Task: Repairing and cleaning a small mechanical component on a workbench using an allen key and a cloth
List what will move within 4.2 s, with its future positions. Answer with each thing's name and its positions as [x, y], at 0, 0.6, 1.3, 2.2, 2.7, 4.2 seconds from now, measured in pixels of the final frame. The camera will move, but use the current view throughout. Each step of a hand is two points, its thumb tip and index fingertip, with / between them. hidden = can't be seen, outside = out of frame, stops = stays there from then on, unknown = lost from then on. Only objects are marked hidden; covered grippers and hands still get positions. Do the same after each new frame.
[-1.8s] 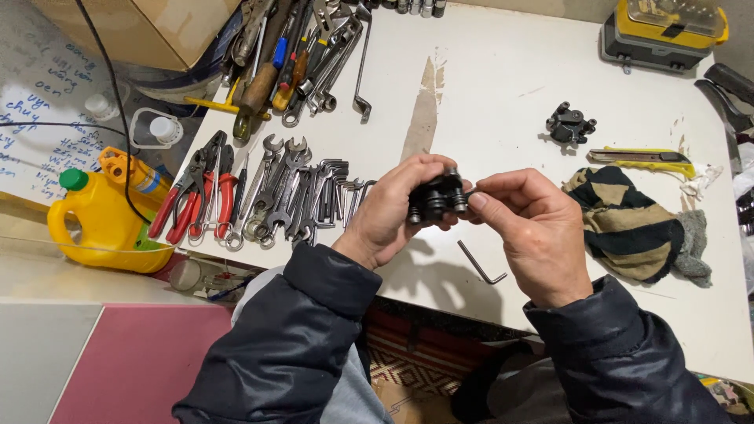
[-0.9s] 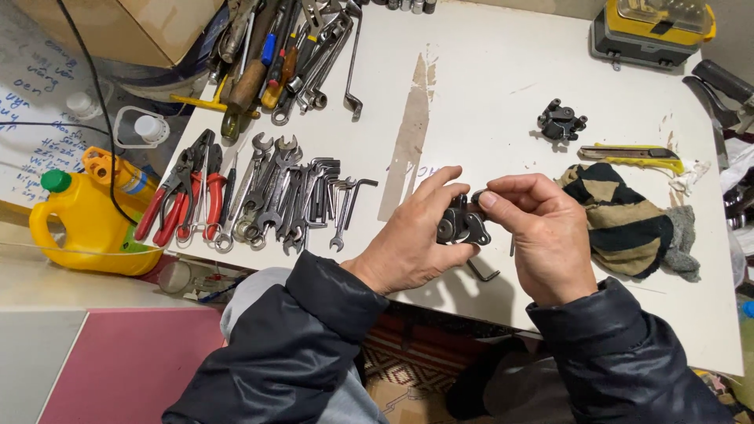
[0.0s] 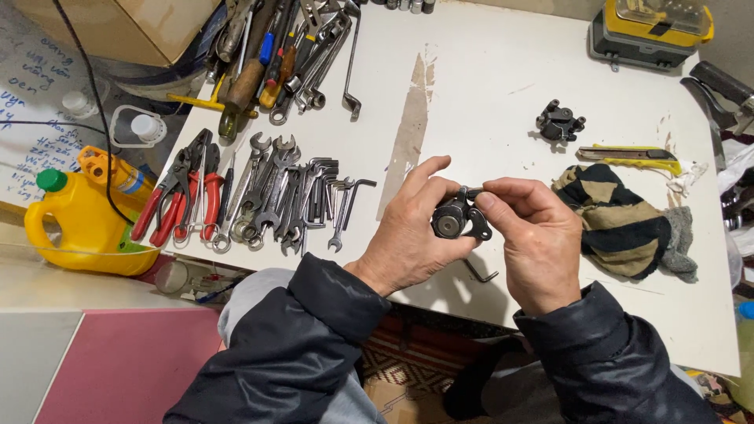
left hand: [470, 238]/[461, 194] [468, 231]/[461, 194] [471, 235]/[465, 194] [477, 237]/[469, 195] [474, 237]/[469, 188] [473, 241]/[476, 193]
right hand: [485, 193]/[494, 178] [482, 195]/[490, 187] [481, 188]/[484, 194] [488, 192]/[488, 201] [485, 194]/[491, 205] [489, 197]/[498, 205]

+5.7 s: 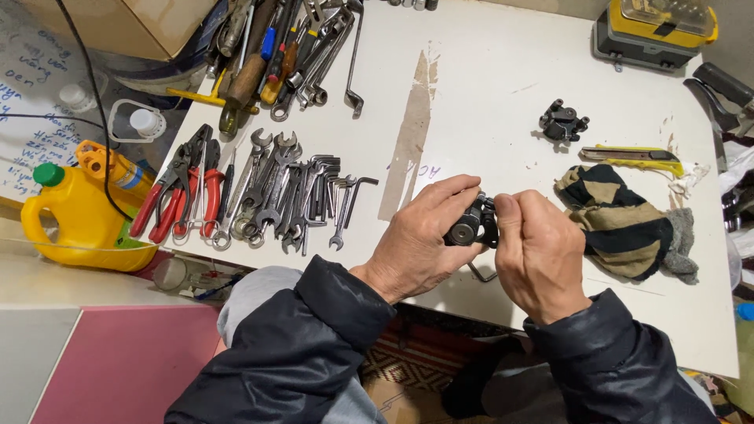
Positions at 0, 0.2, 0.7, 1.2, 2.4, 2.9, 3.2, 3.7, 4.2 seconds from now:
right hand: [504, 194]/[504, 224] [503, 198]/[501, 218] [503, 190]/[497, 218] [503, 206]/[500, 211] [503, 202]/[492, 213] stops

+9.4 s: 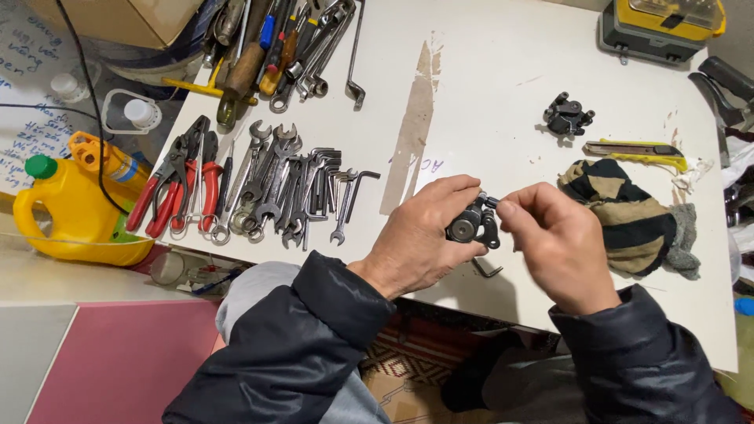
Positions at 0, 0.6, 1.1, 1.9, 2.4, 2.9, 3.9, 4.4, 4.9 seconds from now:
right hand: [504, 205]/[500, 214] [503, 199]/[493, 210] [497, 204]/[493, 210] [493, 207]/[495, 201] [492, 207]/[493, 201] [489, 208]/[489, 201] [497, 201]/[489, 203] [495, 201]/[492, 192] [489, 205]/[488, 195]

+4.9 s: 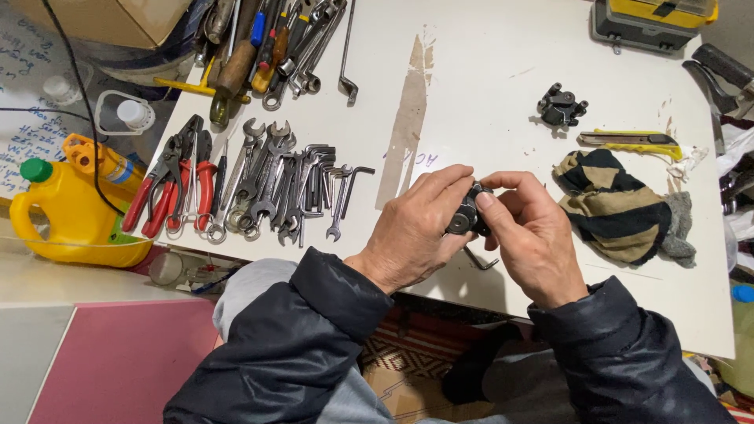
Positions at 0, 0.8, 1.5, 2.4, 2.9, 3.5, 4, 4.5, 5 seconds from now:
black brake caliper: [467, 213] [468, 215] [470, 216] [469, 215] [468, 215] [469, 215] [445, 191] [464, 213] [458, 196]
left hand: [468, 228]/[473, 180] [468, 230]/[477, 177] [470, 230]/[480, 181] [470, 226]/[479, 177] [470, 226]/[479, 177] [474, 226]/[483, 177] [460, 212]/[449, 154] [474, 227]/[472, 177] [486, 222]/[470, 180]
right hand: [482, 198]/[481, 188] [488, 196]/[483, 194] [498, 190]/[483, 199] [490, 194]/[481, 190] [484, 198]/[482, 191] [492, 191]/[482, 193] [496, 188]/[491, 179] [490, 190]/[484, 192] [603, 197]/[630, 177]

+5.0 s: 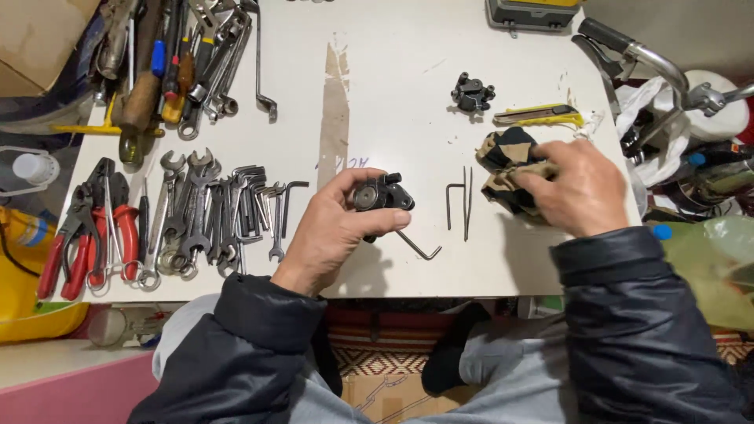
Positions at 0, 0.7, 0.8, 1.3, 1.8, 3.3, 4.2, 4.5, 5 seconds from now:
black brake caliper: [377, 197] [403, 213] [405, 212] [401, 210] [397, 207] [400, 214] [394, 227] [389, 217] [384, 225]
black and tan striped cloth: [515, 174] [520, 167] [464, 187] [429, 208] [431, 185] [452, 197] [427, 224] [427, 215] [413, 223]
left hand: [404, 218]/[388, 179] [430, 242]/[414, 189] [435, 242]/[412, 182] [436, 240]/[415, 200] [430, 236]/[405, 190] [423, 221]/[404, 190] [405, 189]/[405, 194] [386, 173]/[388, 184] [381, 175]/[382, 193]
right hand: [516, 172]/[536, 150] [548, 170]/[551, 148] [495, 187]/[491, 166] [437, 203]/[429, 191] [442, 182]/[432, 169] [469, 179]/[467, 162] [424, 212]/[411, 196] [423, 194]/[424, 178] [403, 218]/[403, 211]

